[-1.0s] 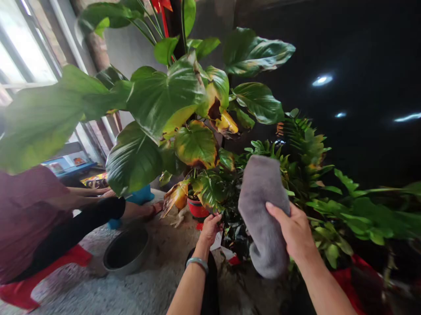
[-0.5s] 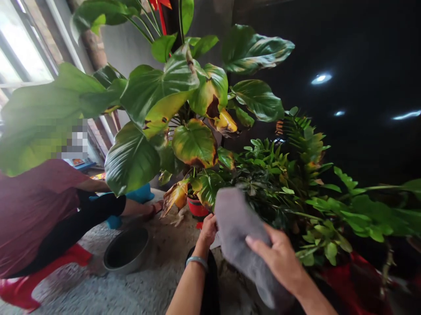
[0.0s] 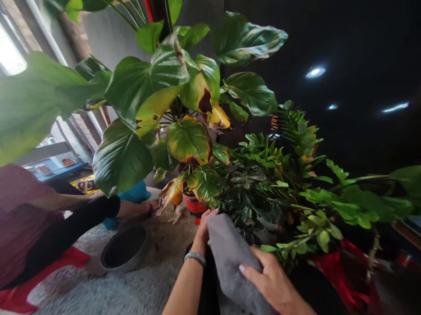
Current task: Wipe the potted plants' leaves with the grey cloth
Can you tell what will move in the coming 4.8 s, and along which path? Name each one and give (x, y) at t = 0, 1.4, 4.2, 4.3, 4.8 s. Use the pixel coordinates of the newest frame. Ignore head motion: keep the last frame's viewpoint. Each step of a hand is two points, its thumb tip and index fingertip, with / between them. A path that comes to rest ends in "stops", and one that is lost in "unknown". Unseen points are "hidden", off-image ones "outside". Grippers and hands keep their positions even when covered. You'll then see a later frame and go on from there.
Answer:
grey cloth: (237, 264) (269, 214) (245, 227) (234, 260) (251, 251)
right hand: (241, 267)/(234, 260) (274, 202)/(270, 204) (243, 211)/(240, 212) (232, 243)/(229, 240) (246, 232)/(243, 233)

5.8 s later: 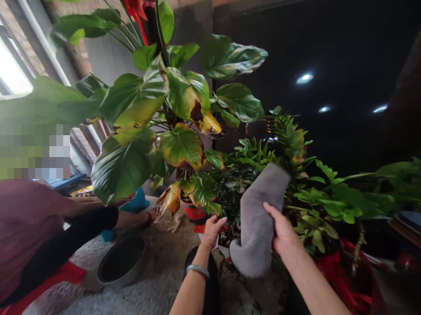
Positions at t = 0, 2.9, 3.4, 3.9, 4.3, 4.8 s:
grey cloth: (259, 220) (233, 250) (229, 230) (242, 252) (247, 254) (242, 236)
right hand: (262, 207)/(259, 209) (223, 227)/(220, 224) (228, 215)/(227, 214) (251, 262)/(247, 252) (255, 265)/(249, 261) (271, 212)/(272, 213)

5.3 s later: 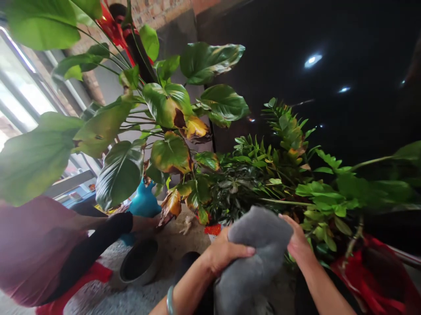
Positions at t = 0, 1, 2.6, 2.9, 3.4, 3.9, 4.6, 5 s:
grey cloth: (253, 256) (249, 250) hidden (238, 260) (219, 244) (210, 211) (219, 264) (214, 217)
right hand: (275, 215)/(279, 219) (277, 225)/(277, 220) (274, 221)/(276, 219) (269, 223)/(272, 219) (261, 220)/(260, 215) (250, 220)/(253, 218) (256, 220)/(258, 217) (256, 222)/(260, 218)

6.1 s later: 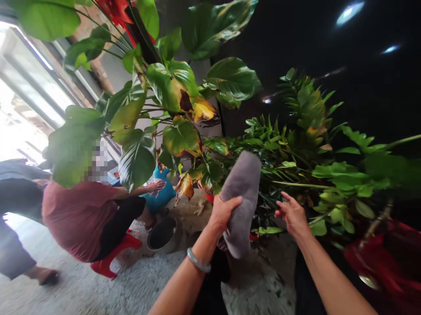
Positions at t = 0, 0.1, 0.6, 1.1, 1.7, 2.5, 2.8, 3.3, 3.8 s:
grey cloth: (241, 201) (245, 236) (253, 224) (253, 228) (257, 239) (244, 179) (251, 223) (263, 246) (237, 223)
left hand: (244, 202)/(240, 196) (254, 222)/(251, 214) (260, 213)/(260, 204) (261, 214)/(260, 206) (260, 228)/(261, 219) (246, 188)/(245, 181) (249, 218)/(249, 208) (254, 249)/(254, 236) (233, 220)/(232, 220)
right hand: (275, 200)/(280, 193) (279, 200)/(283, 195) (288, 201)/(290, 197) (288, 203)/(291, 197) (288, 204)/(292, 200) (283, 204)/(289, 202) (285, 205)/(291, 204) (281, 204)/(287, 205) (229, 231)/(233, 226)

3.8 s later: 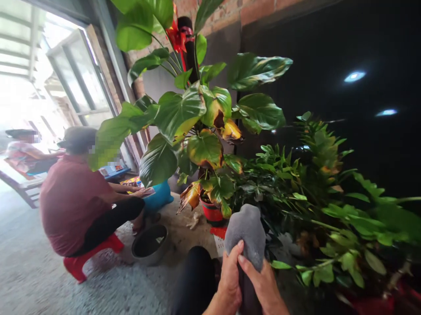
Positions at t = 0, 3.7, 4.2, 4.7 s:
grey cloth: (246, 245) (239, 226) (235, 216) (252, 233)
right hand: (239, 251)/(239, 248) (235, 222)/(236, 219) (236, 221)/(235, 220) (251, 232)/(249, 233)

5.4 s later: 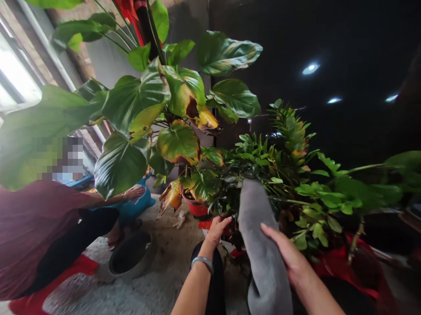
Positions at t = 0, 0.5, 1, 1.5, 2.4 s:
grey cloth: (263, 248) (270, 229) (272, 215) (283, 207) (282, 251)
right hand: (262, 224)/(257, 230) (271, 207)/(268, 211) (274, 204)/(269, 207) (284, 201)/(280, 201) (281, 228)/(277, 228)

